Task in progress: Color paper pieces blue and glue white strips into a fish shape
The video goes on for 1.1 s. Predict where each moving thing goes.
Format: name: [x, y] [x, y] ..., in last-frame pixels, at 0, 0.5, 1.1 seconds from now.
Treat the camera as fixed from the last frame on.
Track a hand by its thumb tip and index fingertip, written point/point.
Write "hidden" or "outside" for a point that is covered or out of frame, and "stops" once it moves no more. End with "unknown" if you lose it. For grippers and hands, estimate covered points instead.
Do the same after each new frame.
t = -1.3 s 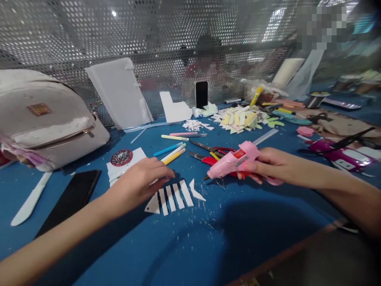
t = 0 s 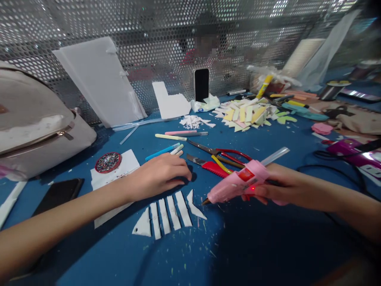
pink hot glue gun: [243, 181] [232, 160] [188, 149]
left hand: [184, 181]/[191, 183] [182, 238]/[190, 221] [207, 280]/[203, 232]
right hand: [248, 188]/[248, 200] [231, 172]/[236, 187] [187, 167]/[183, 162]

